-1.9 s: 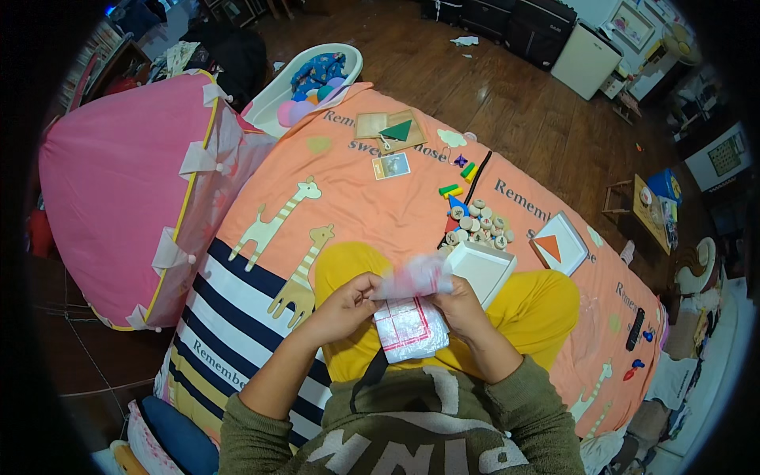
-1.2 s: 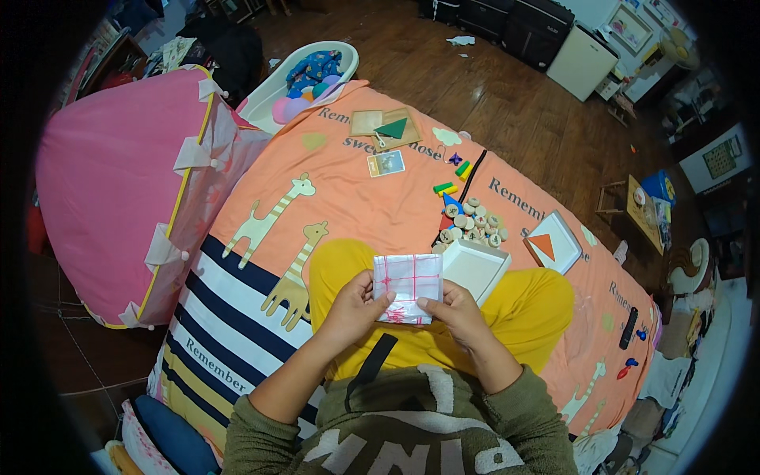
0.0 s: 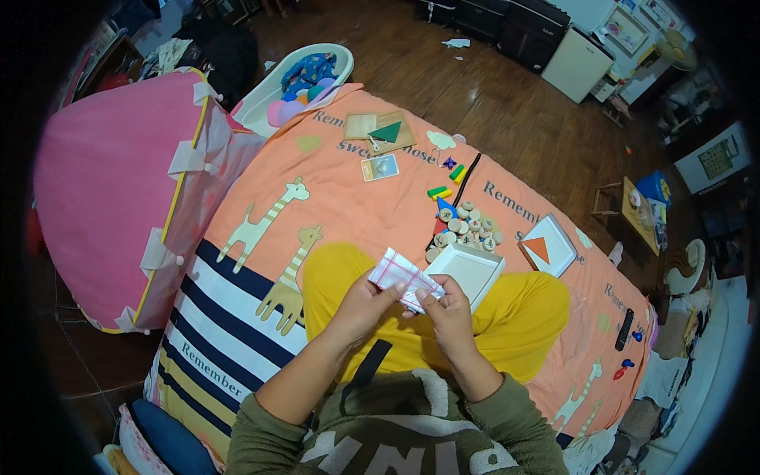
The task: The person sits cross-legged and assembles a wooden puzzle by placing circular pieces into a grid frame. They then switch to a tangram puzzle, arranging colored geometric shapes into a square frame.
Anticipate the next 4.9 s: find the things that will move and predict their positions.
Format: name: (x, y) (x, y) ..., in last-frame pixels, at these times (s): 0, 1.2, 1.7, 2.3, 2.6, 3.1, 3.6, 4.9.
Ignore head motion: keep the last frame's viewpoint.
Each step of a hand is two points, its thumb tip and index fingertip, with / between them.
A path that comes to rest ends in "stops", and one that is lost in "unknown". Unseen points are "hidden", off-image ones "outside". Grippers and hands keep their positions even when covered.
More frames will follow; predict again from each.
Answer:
folded white plastic chessboard sheet with red lines: (405, 281) hidden hidden hidden hidden hidden (360, 204) (360, 204)
shallow white square box: (463, 273) (390, 212) (383, 236) (383, 236) (383, 236) (382, 235) (396, 225) (393, 224)
round wooden chess piece, black character: hidden hidden hidden (411, 241) (394, 239) (360, 253) (366, 238) (366, 238)
left hand: (404, 283)/(404, 274) (360, 212)/(363, 218) (370, 192)/(366, 188) (355, 192)/(355, 193) (343, 193)/(345, 199) (353, 260)/(346, 236) (370, 256)/(360, 213) (340, 253)/(322, 224)
right hand: (420, 289)/(420, 281) (414, 240)/(413, 234) (419, 259)/(424, 240) (410, 251)/(412, 236) (394, 247)/(398, 237) (373, 254)/(368, 247) (446, 228)/(452, 217) (405, 246)/(406, 238)

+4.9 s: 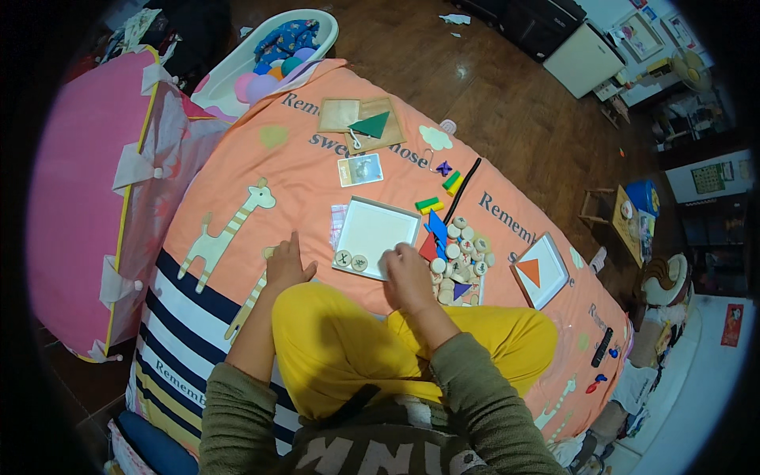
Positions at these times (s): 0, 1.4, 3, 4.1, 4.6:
round wooden chess piece, black character: hidden (436, 273) (395, 277) stops
round wooden chess piece, black character: hidden hidden hidden (388, 239) (354, 252)
left hand: (313, 266)/(293, 231) (317, 261)/(292, 218) (332, 249)/(325, 244) (383, 240)/(378, 231) (346, 243)/(349, 242)
right hand: (388, 269)/(390, 260) (434, 273)/(440, 261) (452, 274)/(451, 269) (451, 273)/(457, 255) (444, 272)/(446, 262)

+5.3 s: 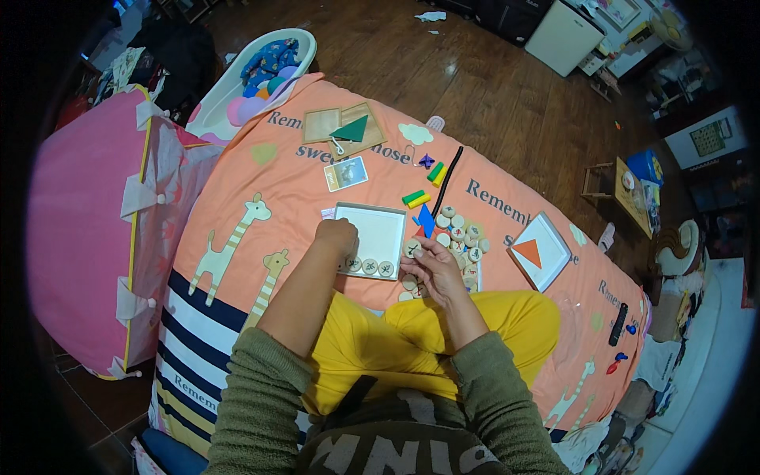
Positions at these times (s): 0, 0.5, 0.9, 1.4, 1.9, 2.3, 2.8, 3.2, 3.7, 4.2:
round wooden chess piece, black character: (413, 248) (354, 245) (356, 253) stops
round wooden chess piece, black character: hidden hidden hidden (421, 235) (371, 250) (387, 252) (374, 256) stops
round wooden chess piece, red character: hidden hidden hidden hidden hidden hidden (455, 238) (434, 229) (347, 222) (345, 215)
left hand: (345, 247)/(346, 242) (331, 228)/(322, 222) (331, 239)/(328, 233) (340, 225)/(339, 220) (361, 245)/(370, 238) (380, 249)/(389, 245) (357, 226)/(364, 226) (321, 208)/(324, 205) (345, 220)/(349, 233) (335, 213)/(346, 226)
right hand: (415, 251)/(414, 241) (365, 245)/(365, 242) (378, 249)/(369, 240) (419, 243)/(421, 229) (376, 256)/(377, 244) (454, 240)/(453, 229) (452, 241)/(465, 235) (424, 235)/(436, 221) (365, 242)/(366, 225) (444, 220)/(446, 208)

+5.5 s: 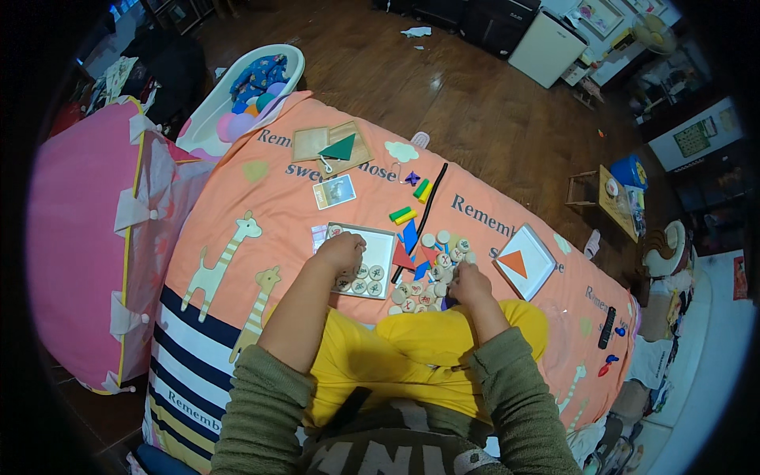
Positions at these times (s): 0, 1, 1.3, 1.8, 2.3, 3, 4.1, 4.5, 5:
round wooden chess piece, black character: hidden (397, 270) (355, 248) (340, 265) (327, 282) stops
round wooden chess piece, red character: hidden hidden hidden (406, 280) (380, 277) (346, 249) (350, 236) stops
left hand: (359, 250)/(362, 247) (384, 262)/(386, 256) (358, 251)/(355, 248) (326, 274)/(326, 272) (340, 266)/(334, 266) (341, 246)/(342, 240) (318, 242)/(320, 248) (364, 261)/(363, 261) (396, 285)/(398, 279)
right hand: (450, 283)/(456, 271) (405, 275)/(402, 279) (403, 270)/(400, 272) (405, 281)/(404, 274) (379, 279)/(380, 273) (399, 282)/(395, 279) (351, 280)/(353, 277) (418, 283)/(424, 281) (418, 289)/(427, 289)

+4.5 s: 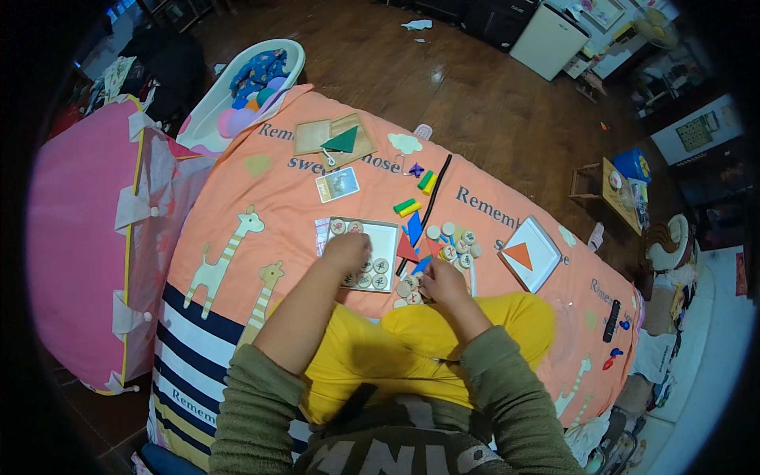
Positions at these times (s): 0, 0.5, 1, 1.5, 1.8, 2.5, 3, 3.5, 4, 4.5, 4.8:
round wooden chess piece, black character: hidden hidden (419, 273) (337, 252) (334, 250) hidden hidden hidden hidden (332, 260) (332, 260)
round wooden chess piece, red character: hidden (431, 274) (444, 254) (375, 246) (369, 230) stops
round wooden chess piece, black character: hidden hidden hidden hidden hidden hidden (404, 286) (419, 258) (367, 247) hidden hidden
round wooden chess piece, red character: hidden hidden hidden hidden hidden hidden hidden (436, 282) (434, 269) (432, 257) (403, 245)
left hand: (367, 254)/(365, 254) (400, 278)/(402, 272) (410, 275)/(409, 269) (332, 250)/(331, 246) (330, 250)/(329, 246) (351, 271)/(352, 267) (374, 262)/(377, 253) (408, 263)/(410, 260) (363, 250)/(359, 248) (377, 272)/(381, 266) (374, 281)/(374, 274)
right hand: (421, 276)/(428, 274) (422, 282)/(431, 281) (446, 255)/(440, 259) (379, 245)/(378, 247) (374, 237)/(370, 235) (425, 287)/(423, 281) (402, 288)/(402, 276) (431, 268)/(420, 264) (433, 265)/(427, 261) (431, 258)/(427, 245) (403, 248)/(397, 253)

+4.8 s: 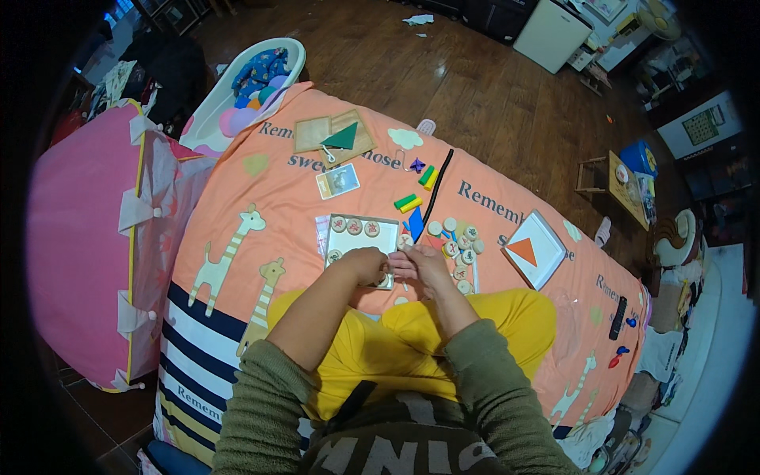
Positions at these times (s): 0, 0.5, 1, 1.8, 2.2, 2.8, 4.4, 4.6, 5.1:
round wooden chess piece, red character: (405, 242) (387, 230) stops
round wooden chess piece, red character: hidden hidden hidden hidden hidden (437, 229) hidden hidden (356, 246)
round wooden chess piece, black character: hidden hidden hidden hidden hidden hidden (413, 253) (407, 256) (364, 261)
left hand: (377, 278)/(377, 271) (375, 259)/(382, 251) (370, 267)/(381, 257) (334, 241)/(335, 242) (340, 244)/(347, 243) (351, 233)/(356, 233) (352, 237)/(352, 234) (351, 238)/(350, 236) (342, 233)/(341, 232)
right hand: (406, 245)/(400, 250) (443, 244)/(441, 239) (418, 275)/(427, 262) (376, 249)/(379, 233) (434, 236)/(437, 221) (433, 233)/(444, 222) (424, 251)/(409, 246) (421, 253)/(404, 248) (365, 260)/(367, 255)

